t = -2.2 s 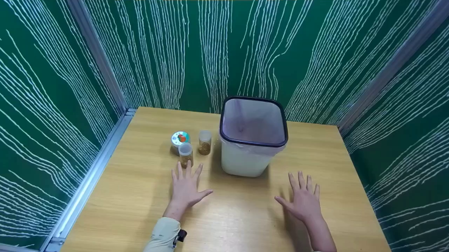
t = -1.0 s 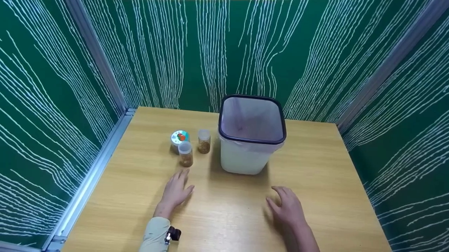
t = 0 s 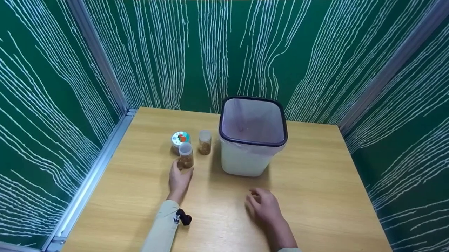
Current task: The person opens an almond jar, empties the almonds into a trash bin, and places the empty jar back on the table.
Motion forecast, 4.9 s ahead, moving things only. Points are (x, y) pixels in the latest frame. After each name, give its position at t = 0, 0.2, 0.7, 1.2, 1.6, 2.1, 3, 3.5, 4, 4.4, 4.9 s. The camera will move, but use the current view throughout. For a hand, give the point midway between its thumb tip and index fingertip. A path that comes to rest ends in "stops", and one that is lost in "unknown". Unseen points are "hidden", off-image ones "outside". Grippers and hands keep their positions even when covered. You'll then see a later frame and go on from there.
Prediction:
clear plastic almond jar: (187, 157) (186, 157) (187, 156) (189, 158) (192, 161) (198, 168) (220, 176) (230, 178) (234, 180) (237, 181) (236, 183)
translucent white jar lid: (185, 148) (185, 148) (186, 147) (188, 149) (194, 153) (206, 164) (233, 175) (243, 177) (249, 179) (252, 181) (251, 183)
left hand: (196, 161) (196, 159) (197, 156) (200, 157) (203, 159) (209, 168) (226, 175) (232, 177) (237, 176) (240, 179) (240, 181)
right hand: (258, 192) (253, 191) (249, 192) (253, 194) (253, 191) (253, 186) (256, 180) stops

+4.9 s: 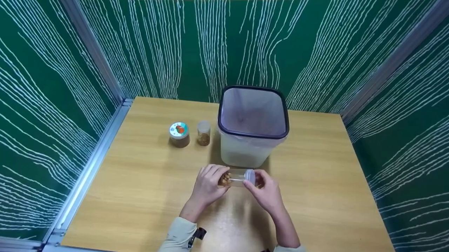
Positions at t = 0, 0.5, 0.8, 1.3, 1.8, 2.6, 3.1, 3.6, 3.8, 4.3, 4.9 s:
left hand: (239, 175) (239, 179) (240, 181) (240, 181) (240, 180) (239, 181) stops

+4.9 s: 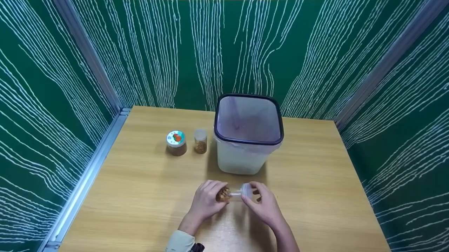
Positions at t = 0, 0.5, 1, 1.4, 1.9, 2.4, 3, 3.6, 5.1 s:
clear plastic almond jar: (232, 193) (230, 195) (233, 191) (234, 193) (233, 194) (233, 194) (232, 194) (233, 196) (232, 202)
translucent white jar lid: (247, 192) (246, 194) (247, 189) (248, 190) (248, 194) (252, 194) (260, 194) (278, 193) (302, 175)
left hand: (236, 191) (235, 192) (237, 189) (237, 189) (237, 190) (236, 191) (235, 192) (236, 195) (236, 202)
right hand: (253, 189) (251, 191) (257, 185) (255, 186) (255, 191) (259, 192) (268, 192) (285, 187) (312, 172)

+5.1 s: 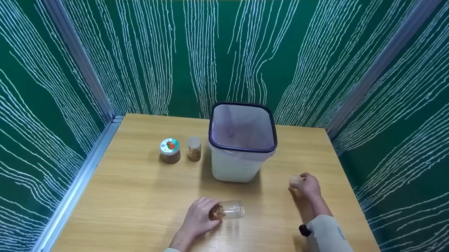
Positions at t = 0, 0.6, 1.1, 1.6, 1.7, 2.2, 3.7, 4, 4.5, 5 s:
clear plastic almond jar: (227, 211) (224, 212) (224, 213) (222, 214) (222, 215) (221, 217) (221, 215) (219, 207) (216, 194) (213, 180)
left hand: (231, 210) (228, 211) (228, 212) (226, 213) (226, 214) (225, 216) (224, 213) (223, 204) (220, 192) (216, 178)
right hand: (305, 178) (306, 182) (306, 182) (309, 167) (308, 160) (300, 133) (279, 126) stops

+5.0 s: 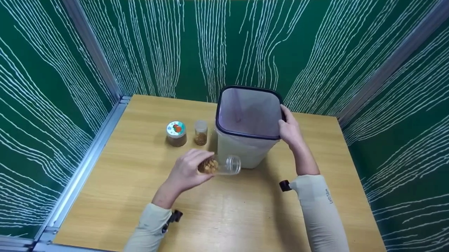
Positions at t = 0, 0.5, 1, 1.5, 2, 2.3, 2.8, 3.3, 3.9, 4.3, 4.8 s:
clear plastic almond jar: (220, 165) (217, 140) (215, 119) (215, 106) (217, 104) (218, 105) stops
left hand: (223, 163) (221, 139) (217, 118) (217, 107) (219, 104) (220, 104) (217, 102) (217, 102) (217, 100) stops

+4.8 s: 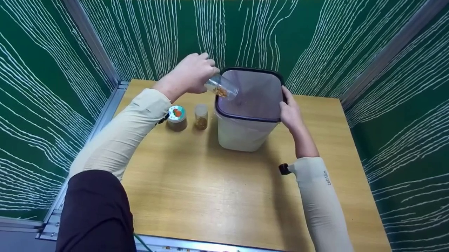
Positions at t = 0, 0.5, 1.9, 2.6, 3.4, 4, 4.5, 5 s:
clear plastic almond jar: (221, 86) (222, 87) (231, 89) (231, 89) (229, 86) (214, 78) (203, 77) (186, 91)
left hand: (220, 80) (221, 81) (230, 78) (231, 77) (230, 70) (212, 68) (205, 76) (195, 93)
right hand: (291, 92) (291, 92) (292, 92) (291, 92) (292, 92) (293, 91) (303, 114) (296, 130)

